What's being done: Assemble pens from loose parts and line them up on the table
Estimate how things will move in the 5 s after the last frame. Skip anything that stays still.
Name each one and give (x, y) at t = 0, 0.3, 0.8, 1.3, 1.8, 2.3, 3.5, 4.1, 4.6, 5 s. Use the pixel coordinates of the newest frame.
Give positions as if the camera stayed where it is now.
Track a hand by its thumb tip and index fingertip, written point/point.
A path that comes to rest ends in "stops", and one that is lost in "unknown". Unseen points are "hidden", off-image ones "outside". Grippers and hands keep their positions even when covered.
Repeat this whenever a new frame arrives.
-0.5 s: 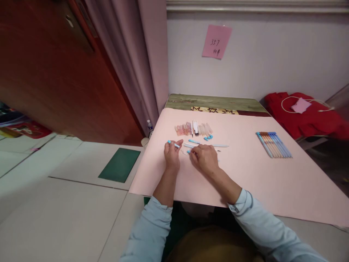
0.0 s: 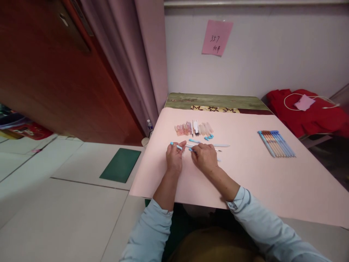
light blue pen top half with clip: (176, 146) (179, 146) (185, 148) (190, 149) (185, 148) (186, 146) (186, 145) (188, 146) (191, 147) (185, 145)
light blue pen barrel: (218, 160) (216, 156) (213, 150) (217, 151) stops
light blue pen top half with clip: (191, 149) (197, 149) (203, 153) stops
left hand: (175, 142)/(177, 144) (179, 143)/(181, 145) (185, 144)/(187, 147) (188, 146)/(190, 148) (184, 145)/(186, 147) (184, 144)/(187, 144) (188, 144)/(189, 144) (189, 144)/(189, 144) (192, 145)/(192, 146) (183, 143)/(186, 144)
right hand: (193, 151)/(193, 150) (197, 149)/(196, 149) (214, 151)/(213, 151) (202, 161)/(200, 159) (200, 160)/(198, 157) (198, 156)/(194, 157) (204, 151)/(203, 151) (204, 151)/(202, 152) (202, 151)/(201, 150) (209, 147)/(208, 147)

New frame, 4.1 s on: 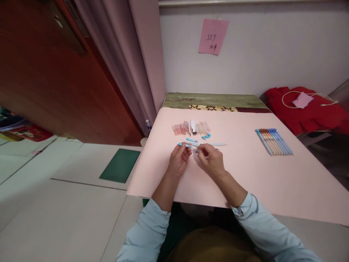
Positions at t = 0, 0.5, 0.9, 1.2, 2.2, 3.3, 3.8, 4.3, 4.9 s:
left hand: (185, 144)/(186, 144) (189, 145)/(189, 145) (180, 143)/(183, 144) (177, 142)/(180, 144) (181, 143)/(183, 145) (181, 143)/(183, 145) (182, 144)/(184, 146) (186, 145)/(188, 147) (182, 144)/(185, 147)
right hand: (201, 151)/(199, 152) (198, 151)/(198, 150) (205, 146)/(204, 146) (203, 152)/(202, 152) (200, 153)/(200, 153) (206, 148)/(204, 154) (203, 152)/(201, 151) (195, 157)/(193, 148) (199, 156)/(197, 148)

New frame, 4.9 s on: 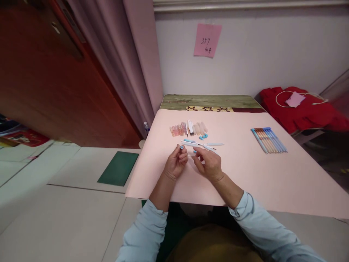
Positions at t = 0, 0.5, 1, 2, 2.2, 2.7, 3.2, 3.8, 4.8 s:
light blue pen barrel: (215, 144) (215, 144) (215, 144) (213, 141) (214, 141) (197, 154) (201, 154) (198, 158) (194, 156)
left hand: (179, 145)/(181, 148) (178, 145)/(181, 146) (177, 144)/(179, 146) (178, 143)/(180, 146) (179, 144)/(181, 146) (180, 145)/(182, 147) (185, 146)/(185, 147) (185, 148)/(184, 146) (188, 149)/(190, 149)
right hand: (195, 156)/(194, 148) (222, 151)/(221, 153) (221, 149)/(218, 150) (219, 143)/(218, 142) (216, 144)/(216, 144) (202, 156)/(200, 155) (205, 156)/(201, 153) (198, 159)/(199, 157) (198, 158)/(197, 161)

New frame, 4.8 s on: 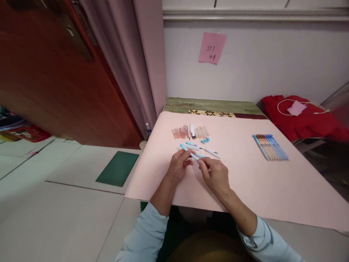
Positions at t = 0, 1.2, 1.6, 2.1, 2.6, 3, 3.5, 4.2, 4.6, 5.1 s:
light blue pen top half with clip: (185, 148) (186, 148) (194, 132) (197, 133) (197, 132) (197, 132) (188, 131) (197, 131) (197, 132) (207, 135)
light blue pen barrel: (197, 159) (198, 157) (207, 140) (209, 139) (212, 141) (209, 141) (199, 139) (195, 145) (196, 145) (202, 149)
left hand: (191, 151)/(192, 152) (193, 150)/(194, 150) (203, 134)/(203, 136) (204, 134)/(204, 136) (203, 134)/(203, 136) (205, 136)/(205, 137) (195, 133)/(195, 134) (196, 133)/(198, 133) (197, 133)/(198, 134) (206, 137)/(207, 138)
right hand: (200, 161)/(199, 164) (202, 160)/(201, 161) (212, 139)/(210, 151) (214, 140)/(213, 148) (211, 142)/(211, 144) (211, 143)/(209, 149) (221, 137)/(217, 137) (208, 141)/(206, 140) (209, 142)/(204, 139) (215, 141)/(213, 140)

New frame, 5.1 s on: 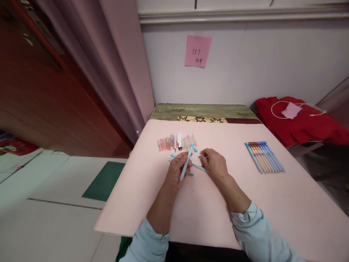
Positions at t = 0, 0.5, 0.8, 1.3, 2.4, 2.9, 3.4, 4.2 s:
light blue pen top half with clip: (190, 151) (201, 155) (203, 154) (202, 157) (183, 147) (221, 139) (247, 147) (248, 147)
light blue pen barrel: (184, 170) (190, 174) (190, 175) (190, 177) (189, 160) (224, 156) (251, 156) (252, 155)
small blue pen end cap: (200, 155) (206, 148) (207, 147) (206, 150) (179, 140) (219, 131) (244, 141) (246, 143)
left hand: (188, 155)/(191, 154) (197, 160)/(199, 160) (198, 161)/(199, 161) (198, 162)/(202, 163) (188, 155)/(185, 154) (186, 153)/(184, 151) (188, 155)/(186, 154) (184, 153)/(182, 153)
right hand: (202, 155)/(201, 154) (209, 147)/(206, 144) (210, 147)/(206, 144) (207, 149)/(204, 147) (191, 164)/(191, 163) (223, 157)/(223, 158) (255, 161)/(254, 163) (256, 158)/(256, 161)

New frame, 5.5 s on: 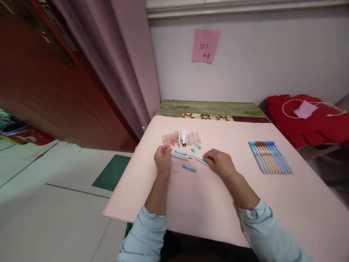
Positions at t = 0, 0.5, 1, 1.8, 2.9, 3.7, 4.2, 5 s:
light blue pen barrel: (202, 162) (203, 160) (203, 159) (201, 157) (204, 159) (203, 159) (217, 156) (215, 157)
white ink refill: (182, 153) (181, 150) (183, 151) (187, 150) (182, 150) (189, 151) (207, 151) (205, 153)
left hand: (170, 148)/(170, 147) (170, 148)/(169, 147) (173, 149)/(172, 148) (191, 152)/(191, 150) (180, 146)/(180, 150) (190, 151)/(191, 149) (166, 144)/(167, 145) (168, 145)/(169, 146)
right hand: (206, 158)/(204, 160) (207, 157)/(207, 159) (208, 156)/(206, 159) (203, 156)/(201, 158) (204, 160)/(206, 161) (201, 159)/(200, 157) (216, 156)/(217, 157) (196, 169)/(197, 166)

